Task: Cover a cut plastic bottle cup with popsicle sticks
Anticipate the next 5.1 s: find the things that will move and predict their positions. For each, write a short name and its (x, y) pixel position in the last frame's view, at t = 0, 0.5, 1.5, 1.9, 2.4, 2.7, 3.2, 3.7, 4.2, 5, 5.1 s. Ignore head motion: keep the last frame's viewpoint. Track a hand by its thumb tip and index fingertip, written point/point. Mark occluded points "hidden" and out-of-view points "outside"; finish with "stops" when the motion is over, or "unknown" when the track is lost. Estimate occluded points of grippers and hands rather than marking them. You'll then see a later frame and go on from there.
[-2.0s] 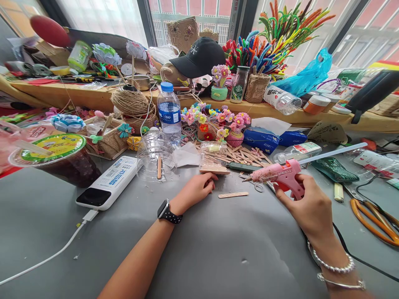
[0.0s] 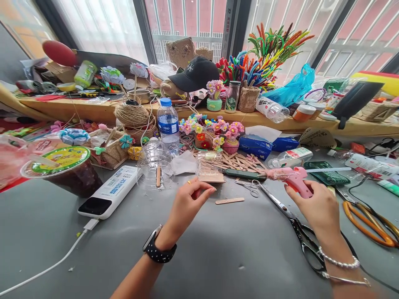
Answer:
pink hot glue gun: (291, 177) (296, 187) (288, 189) (292, 195) stops
wooden popsicle stick: (229, 201) (229, 201) (229, 201) (229, 201) (230, 202) (230, 195) (237, 188) (251, 181) (257, 161) (229, 130) (232, 131)
clear cut bottle cup with popsicle sticks glued on: (210, 168) (210, 168) (210, 168) (210, 168) (210, 168) (210, 168) (210, 168) (209, 168) (202, 165) (216, 169) (219, 164)
left hand: (214, 188)/(213, 192) (202, 192)/(201, 196) (194, 190)/(193, 196) (195, 191)/(193, 202) (187, 189)/(188, 196) (192, 170)/(191, 168) (212, 167)/(199, 147) (212, 174)/(199, 151) (199, 162)/(189, 147) (190, 156)/(219, 158) (186, 158)/(219, 158)
right hand: (286, 185)/(298, 184) (294, 193)/(301, 199) (284, 191)/(297, 189) (249, 204)/(245, 196) (245, 199)/(242, 199) (247, 199)/(243, 200) (255, 196)/(251, 196) (263, 193)/(262, 189) (269, 177)/(269, 175) (239, 146)/(239, 146) (241, 145)/(240, 146)

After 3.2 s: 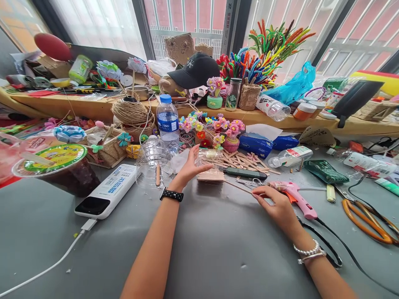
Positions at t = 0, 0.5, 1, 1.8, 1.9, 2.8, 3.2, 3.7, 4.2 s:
wooden popsicle stick: (239, 187) (252, 180) (259, 160) (232, 127) (235, 129) (245, 133) (269, 118) (266, 120) (253, 142)
clear cut bottle cup with popsicle sticks glued on: (211, 166) (210, 166) (203, 163) (217, 167) (221, 162) (228, 158) (220, 155) (213, 152) (216, 153)
left hand: (213, 165)/(200, 145) (213, 172)/(200, 149) (200, 161)/(190, 146) (191, 155)/(220, 157) (187, 156)/(220, 156) (227, 179)/(208, 149) (215, 169)/(209, 150) (209, 163)/(209, 151) (208, 162)/(210, 152)
right hand: (256, 195)/(252, 194) (265, 191)/(263, 188) (272, 176)/(271, 174) (241, 144)/(241, 144) (244, 144)/(242, 144) (251, 145)/(250, 146) (277, 136)/(276, 138) (286, 132)/(288, 132) (278, 137)/(278, 138)

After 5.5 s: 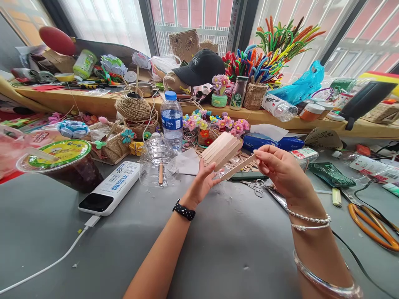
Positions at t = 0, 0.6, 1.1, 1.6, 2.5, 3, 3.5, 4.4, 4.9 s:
wooden popsicle stick: (238, 168) (236, 165) (234, 166) (233, 165) (233, 164) (232, 164) (232, 162) (230, 159) (231, 157)
right hand: (255, 152)/(258, 156) (252, 153)/(254, 156) (249, 153)/(252, 156) (248, 154)/(252, 156) (248, 152)/(250, 155) (247, 151)/(249, 154) (247, 150)/(249, 153) (243, 152)/(243, 153) (236, 155)/(234, 159)

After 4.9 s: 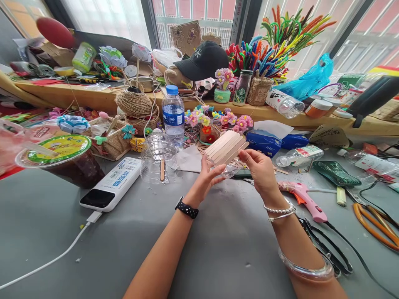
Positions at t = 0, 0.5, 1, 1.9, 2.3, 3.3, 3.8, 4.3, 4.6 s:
right hand: (239, 152)/(237, 156) (240, 151)/(237, 158) (240, 151)/(239, 160) (240, 152)/(246, 142) (240, 153)/(245, 143) (240, 153)/(244, 145) (236, 156)/(234, 161) (232, 158)/(229, 162) (239, 153)/(237, 156)

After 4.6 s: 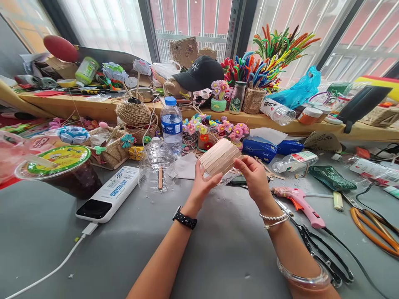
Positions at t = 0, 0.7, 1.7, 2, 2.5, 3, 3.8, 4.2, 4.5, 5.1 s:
clear cut bottle cup with popsicle sticks glued on: (220, 161) (221, 161) (221, 161) (221, 162) (222, 162) (226, 162) (228, 165) (227, 164) stops
left hand: (222, 173)/(204, 156) (223, 173)/(205, 155) (224, 174)/(208, 154) (223, 174)/(207, 155) (221, 171)/(208, 155) (223, 174)/(206, 158) (220, 171)/(212, 161) (215, 167)/(209, 156) (212, 166)/(208, 158) (216, 170)/(210, 155)
right hand: (235, 161)/(234, 163) (244, 162)/(239, 160) (235, 161)/(235, 172) (234, 161)/(235, 171) (235, 160)/(235, 169) (238, 158)/(236, 167) (235, 159)/(232, 167) (235, 159)/(230, 169) (232, 160)/(227, 168) (239, 157)/(238, 162)

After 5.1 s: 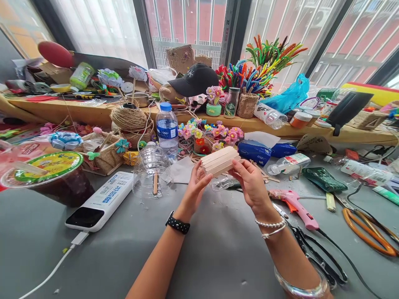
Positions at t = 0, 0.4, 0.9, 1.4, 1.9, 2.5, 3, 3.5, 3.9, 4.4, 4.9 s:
wooden popsicle stick: (224, 167) (224, 168) (227, 171) (226, 172) (227, 173) (223, 169) (222, 171) (213, 160) hidden hidden hidden
clear cut bottle cup with popsicle sticks glued on: (220, 167) (220, 167) (223, 168) (222, 169) (223, 169) (215, 165) (213, 166) (212, 170) (223, 184) (233, 202) (234, 205)
left hand: (212, 174)/(205, 159) (214, 176)/(203, 158) (213, 176)/(205, 160) (212, 177)/(206, 158) (212, 177)/(208, 159) (211, 174)/(195, 158) (211, 175)/(193, 158) (196, 166)/(214, 167) (205, 169)/(234, 189) (216, 176)/(242, 201) (216, 177)/(241, 198)
right hand: (234, 162)/(233, 167) (233, 163)/(233, 170) (236, 165)/(239, 175) (237, 166)/(242, 178) (237, 164)/(244, 177) (222, 169)/(224, 175) (219, 171)/(216, 172) (239, 163)/(236, 173) (250, 161)/(247, 160) (236, 171)/(229, 168) (232, 175)/(228, 176)

